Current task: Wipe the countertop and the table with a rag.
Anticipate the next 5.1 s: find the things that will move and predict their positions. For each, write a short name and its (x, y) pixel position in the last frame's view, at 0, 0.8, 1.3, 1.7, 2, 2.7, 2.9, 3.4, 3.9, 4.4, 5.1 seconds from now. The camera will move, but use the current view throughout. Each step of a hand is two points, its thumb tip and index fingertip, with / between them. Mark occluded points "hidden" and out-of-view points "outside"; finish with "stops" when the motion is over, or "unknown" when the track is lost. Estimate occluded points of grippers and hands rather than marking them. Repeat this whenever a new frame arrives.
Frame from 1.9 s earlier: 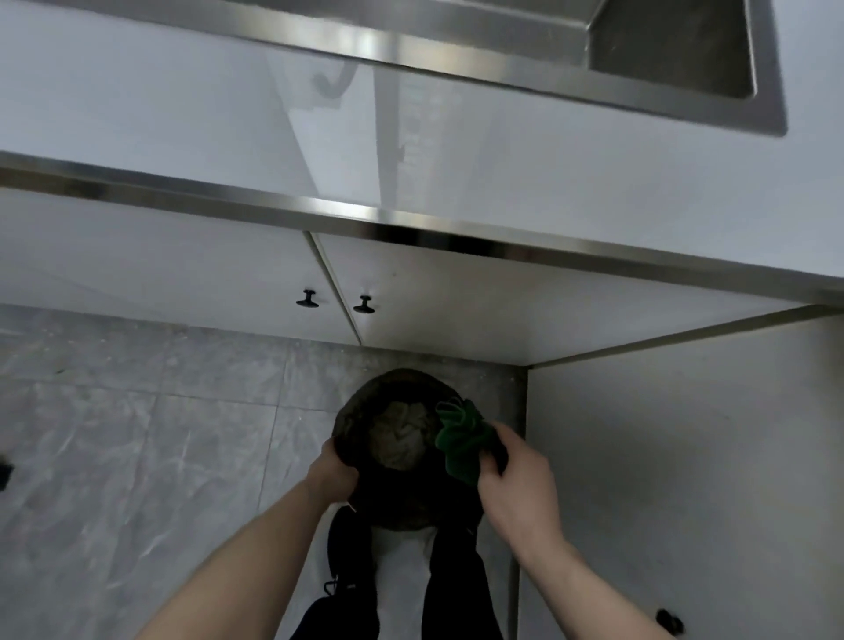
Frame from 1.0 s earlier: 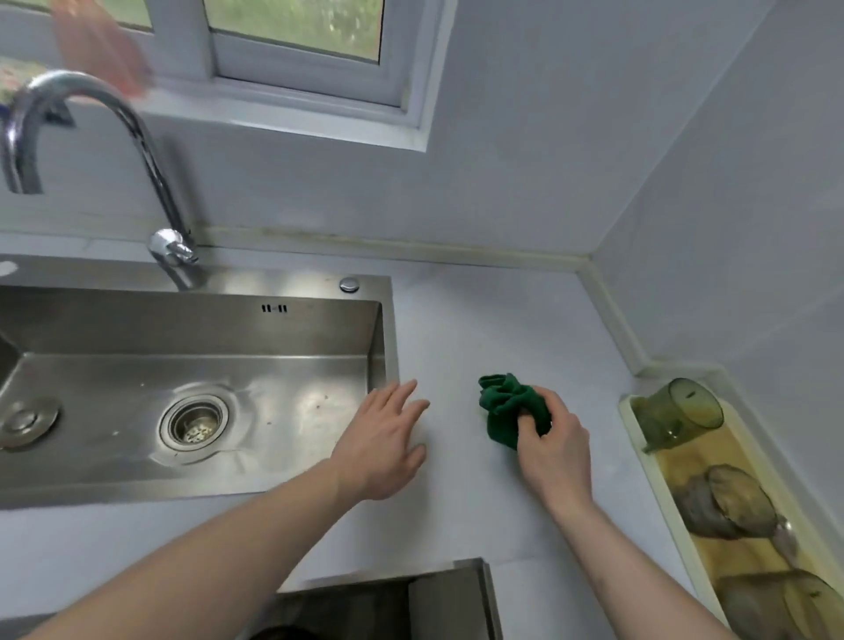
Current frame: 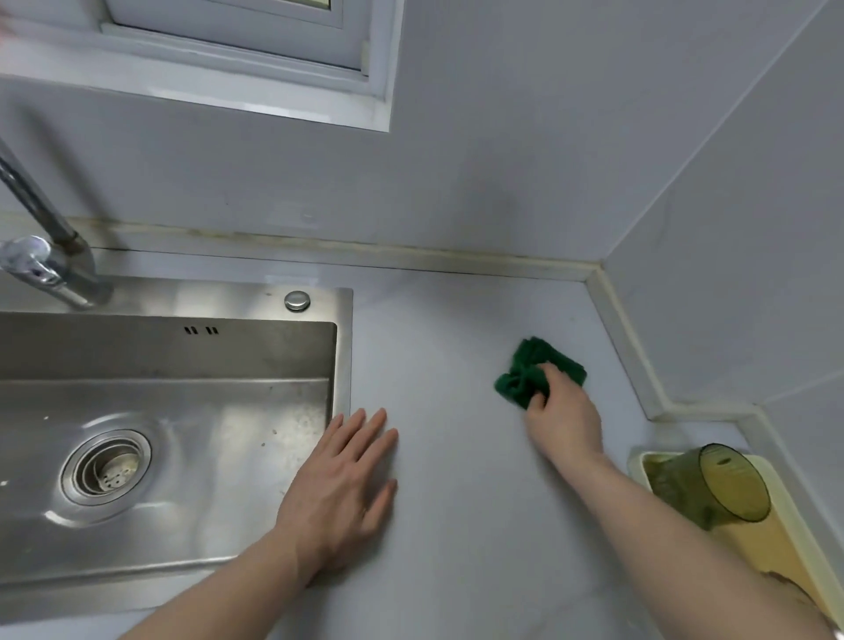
green rag: (537, 371) (550, 297) (461, 357) (563, 318) (582, 348) (539, 382) (495, 347) (466, 489) (557, 409) (462, 511) (388, 622)
left hand: (392, 480)/(392, 434) (419, 435)/(413, 393) (416, 433)/(410, 391) (414, 430)/(410, 389) (413, 433)/(410, 391) (415, 432)/(410, 391) (414, 433)/(410, 391) (396, 433)/(405, 391) (396, 433)/(405, 394) (392, 433)/(404, 400) outside
right hand: (542, 394)/(540, 369) (544, 320)/(550, 289) (480, 383)/(454, 353) (586, 329)/(577, 302) (573, 380)/(582, 346) (552, 389)/(553, 366) (488, 356)/(489, 336) (483, 535)/(463, 505) (567, 421)/(557, 401) (471, 542)/(458, 514) outside/(378, 619)

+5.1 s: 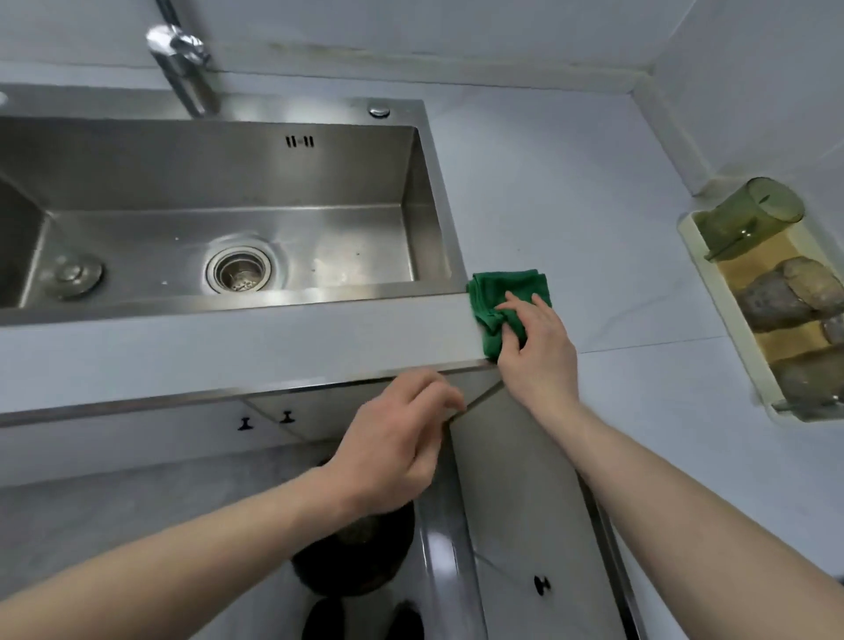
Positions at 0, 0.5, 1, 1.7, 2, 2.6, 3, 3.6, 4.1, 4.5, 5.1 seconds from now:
green rag: (508, 305) (365, 422) (382, 525) (438, 494) (512, 411) (543, 283) (463, 440) (641, 452) outside outside outside
trash bin with black liner: (353, 544) (353, 544) (352, 524) (378, 522) (418, 496) (441, 483) (440, 489) (445, 500) outside outside outside
left hand: (431, 419)/(458, 405) (269, 571)/(278, 560) (307, 565)/(285, 567) (322, 556)/(316, 558) (356, 540)/(353, 538) (383, 522)/(378, 516) (378, 527)/(373, 514) (380, 550)/(379, 533) outside outside outside
right hand: (509, 330)/(498, 307) (398, 446)/(377, 418) (394, 525)/(383, 508) (458, 501)/(443, 479) (532, 422)/(520, 394) (552, 288)/(544, 272) (488, 458)/(461, 444) (667, 462)/(647, 434) outside outside outside

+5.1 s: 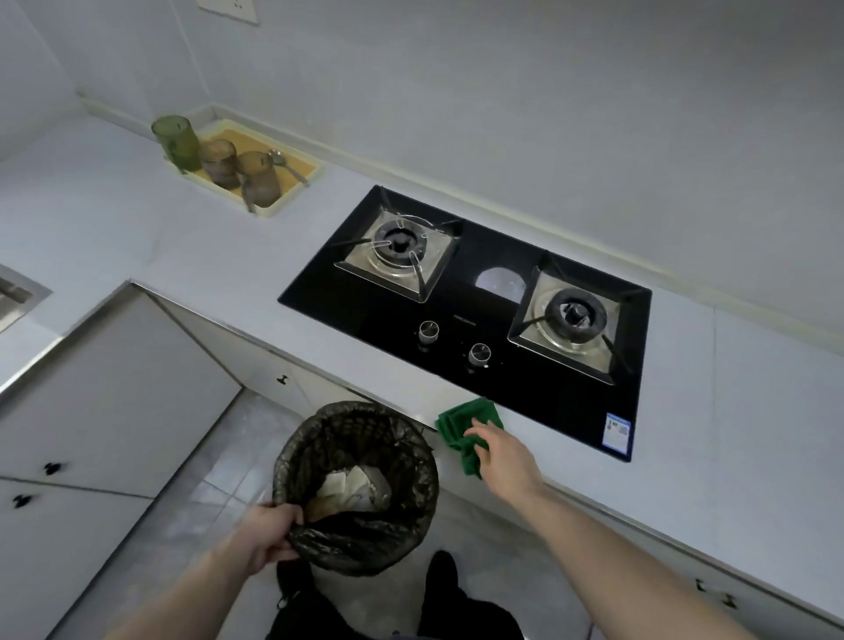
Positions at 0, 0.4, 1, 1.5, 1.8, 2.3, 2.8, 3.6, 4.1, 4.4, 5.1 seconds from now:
green rag: (467, 429) (536, 360) (462, 427) (546, 502) (719, 502) (814, 546) (696, 556) (714, 572) outside (778, 597) outside
trash bin with black liner: (356, 488) (410, 516) (412, 518) (461, 551) (514, 576) (596, 613) (639, 635) outside outside outside outside
left hand: (295, 527)/(299, 521) (352, 561)/(357, 551) (352, 550)/(357, 538) (393, 563)/(402, 555) (446, 580)/(453, 571) (535, 637)/(536, 629) outside (577, 616)/(585, 613) (591, 630)/(592, 622) outside/(600, 637) (597, 638)/(596, 629)
right hand: (479, 445)/(464, 433) (552, 365)/(543, 352) (470, 448)/(456, 424) (567, 503)/(551, 480) (749, 516)/(736, 489) (807, 567)/(798, 542) (720, 565)/(700, 536) (746, 585)/(728, 553) outside (781, 633)/(764, 597) outside

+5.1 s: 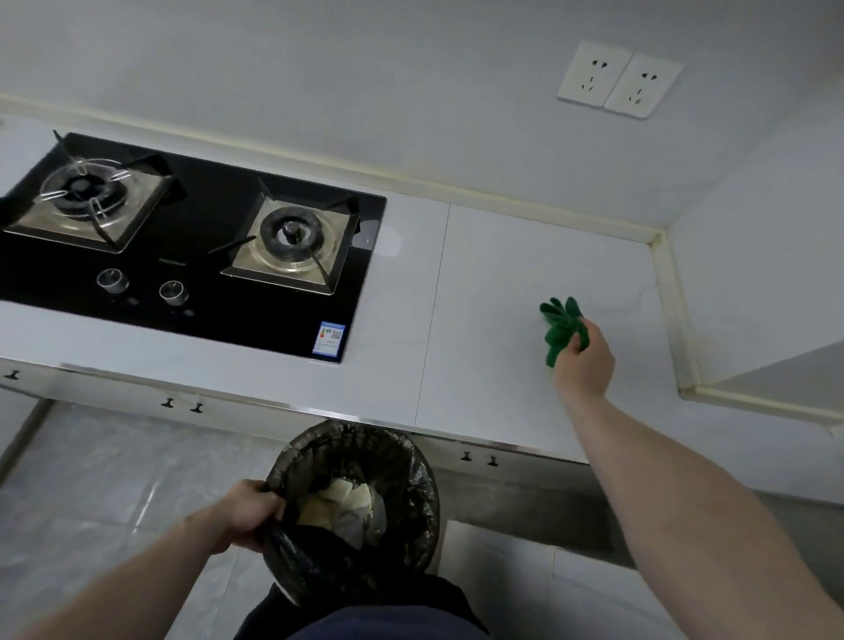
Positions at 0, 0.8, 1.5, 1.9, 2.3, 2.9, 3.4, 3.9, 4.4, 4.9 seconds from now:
green rag: (563, 327) (529, 310) (354, 446) (425, 318) (463, 264) (396, 352) (382, 363) (413, 272) (369, 337) (360, 483)
trash bin with black liner: (352, 513) (355, 506) (354, 509) (351, 505) (347, 507) (349, 505) (348, 505) (337, 501) (333, 508) (334, 508)
left hand: (269, 523)/(281, 516) (278, 516)/(288, 506) (275, 520)/(288, 513) (272, 519)/(285, 508) (272, 513)/(282, 499) (271, 517)/(283, 505) (269, 517)/(283, 507) (261, 511)/(272, 500) (256, 517)/(268, 506) (257, 527)/(269, 516)
right hand: (580, 338)/(580, 321) (528, 331)/(522, 309) (380, 454)/(353, 440) (444, 321)/(434, 301) (476, 262)/(474, 250) (419, 369)/(392, 357) (398, 353)/(378, 338) (408, 271)/(409, 255) (368, 357)/(358, 338) (359, 469)/(338, 467)

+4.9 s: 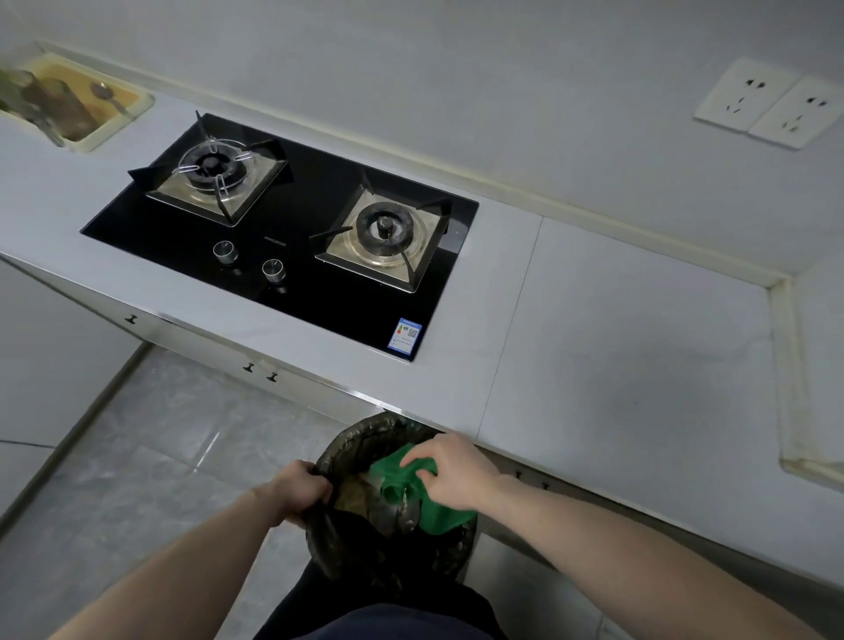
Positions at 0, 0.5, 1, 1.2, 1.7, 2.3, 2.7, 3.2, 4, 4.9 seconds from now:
green rag: (419, 486) (621, 375) (627, 398) (552, 413) (441, 476) (642, 433) (662, 415) (494, 361) (549, 335) (639, 315)
trash bin with black liner: (389, 503) (409, 512) (423, 521) (425, 518) (405, 520) (406, 513) (405, 506) (404, 506) (399, 507) (397, 500)
left hand: (319, 504)/(330, 495) (340, 507)/(349, 504) (353, 504)/(364, 498) (355, 503)/(365, 498) (341, 501)/(354, 500) (333, 506)/(344, 504) (333, 512)/(338, 508) (328, 515)/(335, 509) (325, 515)/(330, 511) (323, 511)/(330, 501)
right hand: (420, 472)/(401, 465) (638, 375)/(638, 358) (621, 414)/(629, 390) (554, 436)/(554, 408) (461, 483)/(447, 456) (661, 449)/(668, 422) (642, 430)/(673, 409) (508, 392)/(497, 355) (566, 344)/(557, 321) (627, 338)/(648, 309)

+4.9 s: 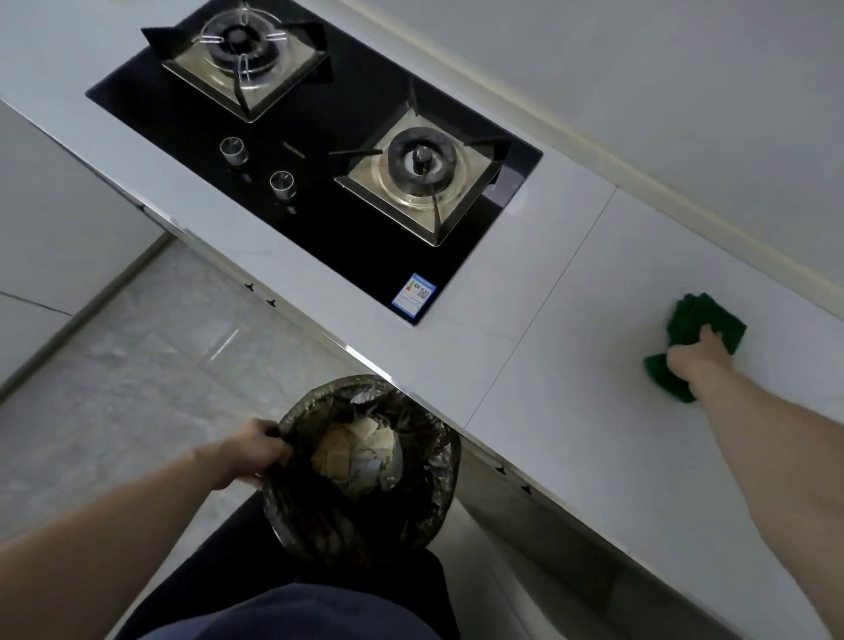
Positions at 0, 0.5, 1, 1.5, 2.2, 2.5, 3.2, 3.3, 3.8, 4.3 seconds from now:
green rag: (696, 337) (505, 305) (336, 454) (335, 424) (330, 409) (322, 404) (333, 384) (361, 376) (336, 339) (17, 273)
trash bin with black liner: (361, 470) (356, 476) (339, 465) (305, 440) (311, 413) (304, 404) (230, 417) stops
left hand: (279, 464)/(291, 454) (281, 466)/(291, 455) (263, 457)/(278, 447) (244, 444)/(255, 437) (270, 428)/(275, 423) (273, 426)/(272, 428) (201, 393)/(221, 360) (199, 380)/(220, 346) (128, 356)/(147, 319) outside
right hand: (672, 359)/(710, 331) (517, 345)/(508, 308) (375, 473)/(342, 451) (352, 449)/(339, 417) (342, 420)/(331, 400) (336, 414)/(324, 396) (350, 412)/(337, 375) (381, 402)/(368, 364) (358, 357)/(341, 327) (54, 274)/(1, 253)

